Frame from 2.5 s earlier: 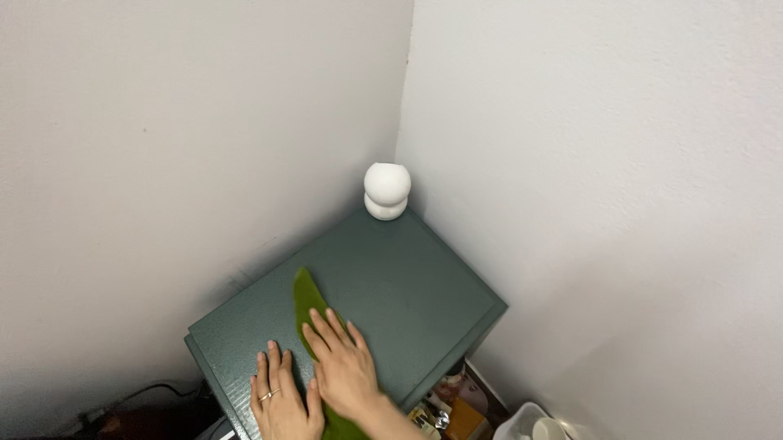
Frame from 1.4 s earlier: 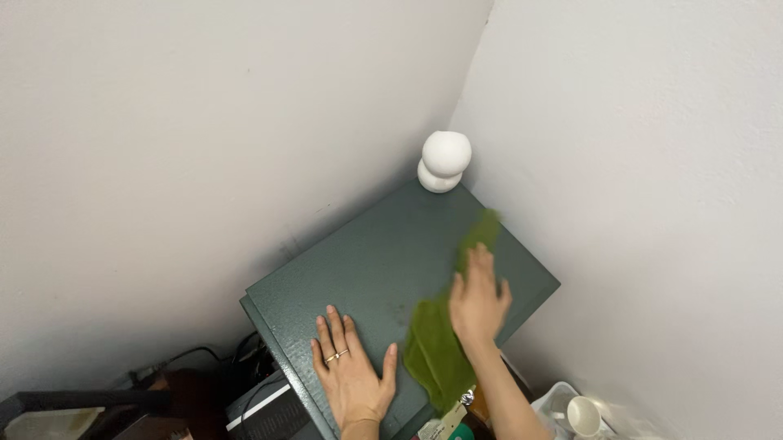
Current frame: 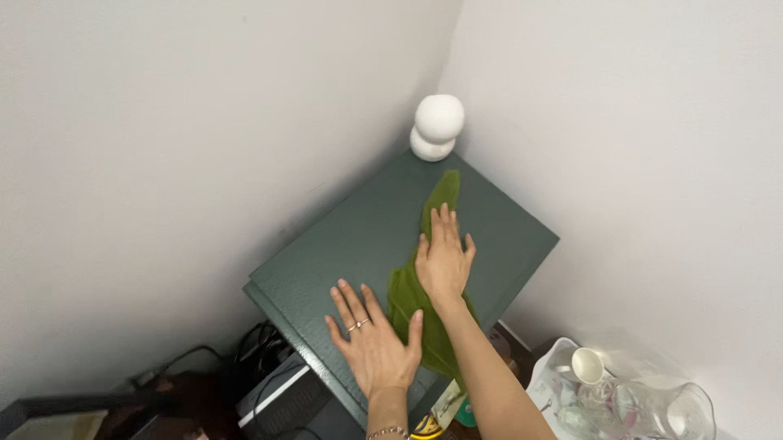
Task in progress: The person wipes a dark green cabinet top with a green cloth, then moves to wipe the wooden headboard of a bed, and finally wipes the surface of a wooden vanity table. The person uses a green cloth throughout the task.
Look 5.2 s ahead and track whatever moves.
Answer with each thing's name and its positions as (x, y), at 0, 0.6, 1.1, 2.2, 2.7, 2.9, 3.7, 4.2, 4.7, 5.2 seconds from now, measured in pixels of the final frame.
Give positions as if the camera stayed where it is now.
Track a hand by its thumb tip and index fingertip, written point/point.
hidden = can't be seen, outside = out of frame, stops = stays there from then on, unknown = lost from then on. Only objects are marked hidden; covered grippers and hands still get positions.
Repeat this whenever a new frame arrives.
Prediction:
green cloth: (428, 287) (419, 324) (438, 372) (327, 290) (453, 382) (504, 290) (519, 266) (447, 227) (486, 198) (416, 212)
left hand: (416, 309)/(359, 284) (395, 332)/(389, 316) (384, 352)/(393, 344) (331, 378)/(303, 366) (460, 341)/(439, 315) (479, 283)/(455, 257) (495, 276)/(452, 239) (482, 284)/(421, 248) (475, 285)/(412, 251) (485, 289)/(415, 251)
right hand: (423, 240)/(434, 211) (447, 273)/(419, 269) (463, 354)/(453, 321) (315, 319)/(283, 276) (443, 395)/(439, 349) (501, 320)/(496, 278) (529, 295)/(522, 251) (437, 246)/(431, 204) (454, 214)/(457, 173) (411, 237)/(390, 203)

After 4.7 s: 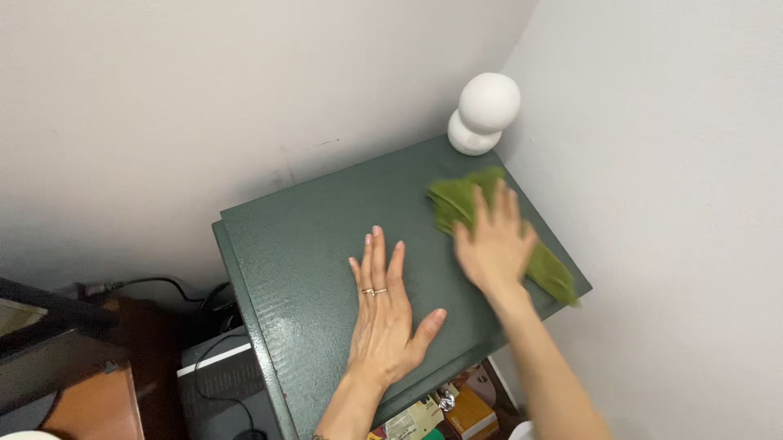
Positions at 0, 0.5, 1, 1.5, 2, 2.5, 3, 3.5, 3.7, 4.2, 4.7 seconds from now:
green cloth: (492, 226) (415, 210) (356, 223) (478, 290) (555, 248) (543, 223) (483, 309) (569, 260) (506, 293) (352, 339) (312, 220)
left hand: (446, 308)/(394, 243) (456, 316)/(398, 244) (464, 326)/(408, 249) (461, 313)/(409, 248) (462, 304)/(412, 243) (461, 305)/(414, 245) (460, 302)/(413, 244) (447, 280)/(397, 229) (400, 274)/(367, 234) (261, 342)/(252, 303) (281, 336)/(264, 304)
right hand: (453, 230)/(473, 189) (398, 234)/(391, 189) (346, 259)/(330, 214) (446, 316)/(442, 267) (541, 251)/(561, 221) (529, 226)/(547, 207) (468, 337)/(493, 294) (550, 270)/(571, 244) (487, 317)/(509, 283) (319, 373)/(309, 301) (278, 246)/(277, 185)

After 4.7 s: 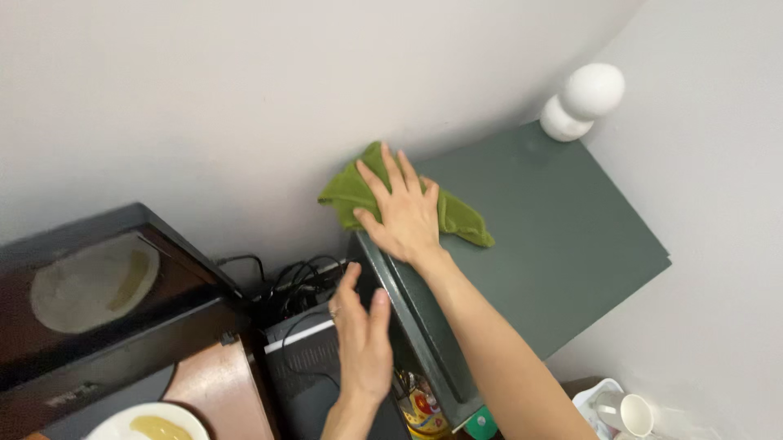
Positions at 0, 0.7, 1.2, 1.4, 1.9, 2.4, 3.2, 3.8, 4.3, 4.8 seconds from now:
green cloth: (391, 198) (511, 244) (492, 281) (490, 279) (540, 230) (595, 267) (574, 272) (502, 237) (465, 220) (490, 300)
left hand: (380, 294)/(355, 269) (414, 299)/(359, 269) (416, 300)/(360, 264) (417, 300)/(361, 265) (413, 299)/(369, 268) (409, 297)/(365, 267) (406, 292)/(360, 266) (415, 291)/(363, 267) (418, 288)/(363, 267) (420, 288)/(365, 269)
right hand: (360, 220)/(363, 166) (478, 236)/(502, 207) (555, 256)/(562, 237) (492, 262)/(533, 226) (513, 223)/(535, 180) (564, 262)/(584, 221) (550, 257)/(588, 222) (481, 228)/(498, 193) (449, 218)/(447, 183) (473, 307)/(459, 266)

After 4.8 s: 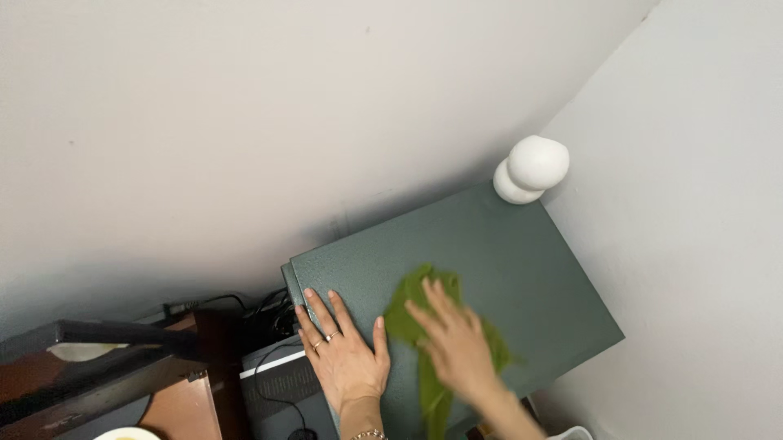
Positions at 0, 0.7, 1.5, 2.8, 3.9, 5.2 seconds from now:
green cloth: (440, 336) (445, 265) (397, 275) (429, 350) (328, 267) (413, 269)
left hand: (376, 316)/(327, 292) (379, 315)/(328, 291) (437, 316)/(414, 266) (452, 408)/(453, 357) (382, 293)/(362, 252) (396, 275)/(365, 234)
right hand: (425, 339)/(417, 300) (418, 287)/(435, 246) (467, 277)/(482, 245) (480, 276)/(494, 245) (472, 274)/(484, 244) (464, 271)/(480, 239)

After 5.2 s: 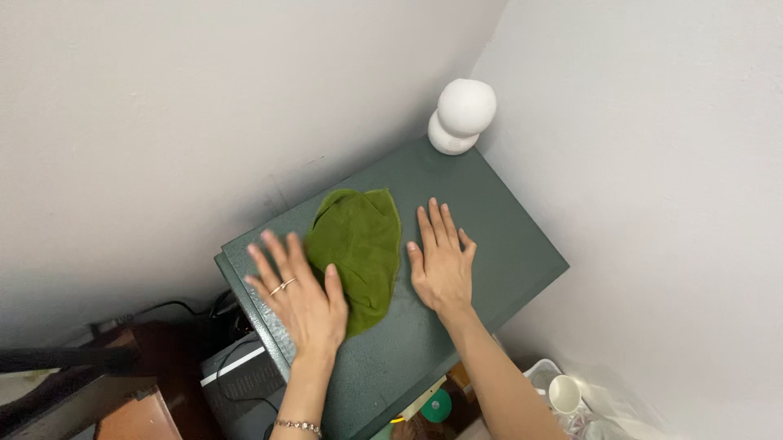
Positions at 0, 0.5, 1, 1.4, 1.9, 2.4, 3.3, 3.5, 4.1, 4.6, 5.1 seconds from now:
green cloth: (356, 254) (389, 255) (425, 199) (401, 193) (513, 236) (408, 281) (430, 323) (417, 313) outside outside outside
white plate with plastic wrap: outside outside outside outside outside outside outside outside outside outside (325, 410)
left hand: (340, 264)/(299, 230) (358, 260)/(336, 229) (360, 258)/(320, 224) (363, 259)/(325, 226) (361, 259)/(321, 225) (351, 257)/(314, 225) (359, 363)/(335, 328) (359, 367)/(335, 333) outside outside outside/(274, 419)
right hand: (413, 244)/(424, 210) (373, 272)/(381, 227) (410, 218)/(417, 176) (384, 213)/(388, 169) (494, 250)/(512, 216) (398, 297)/(402, 251) (423, 334)/(420, 294) (413, 317)/(415, 278) outside/(300, 412) outside (426, 424)/(401, 406)

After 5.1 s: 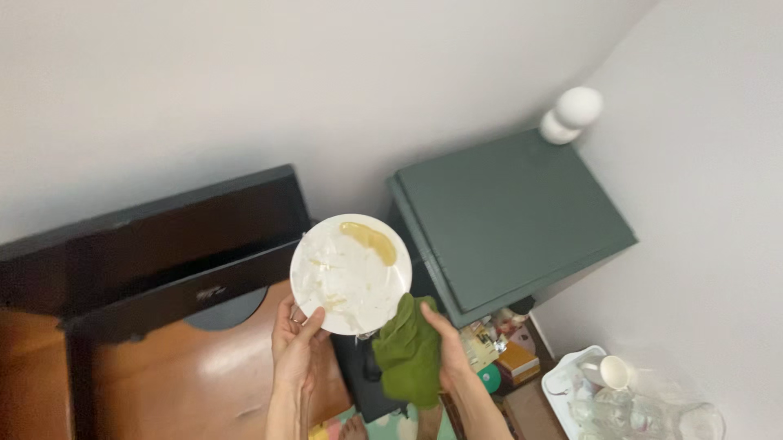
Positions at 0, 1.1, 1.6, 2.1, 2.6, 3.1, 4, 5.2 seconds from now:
green cloth: (407, 350) (549, 412) outside outside outside outside hidden hidden
white plate with plastic wrap: (350, 274) (571, 342) outside outside outside outside hidden hidden
left hand: (321, 311)/(307, 293) (448, 324)/(448, 301) outside outside outside outside unknown
right hand: (423, 313)/(405, 308) (600, 404)/(592, 388) outside outside outside outside unknown

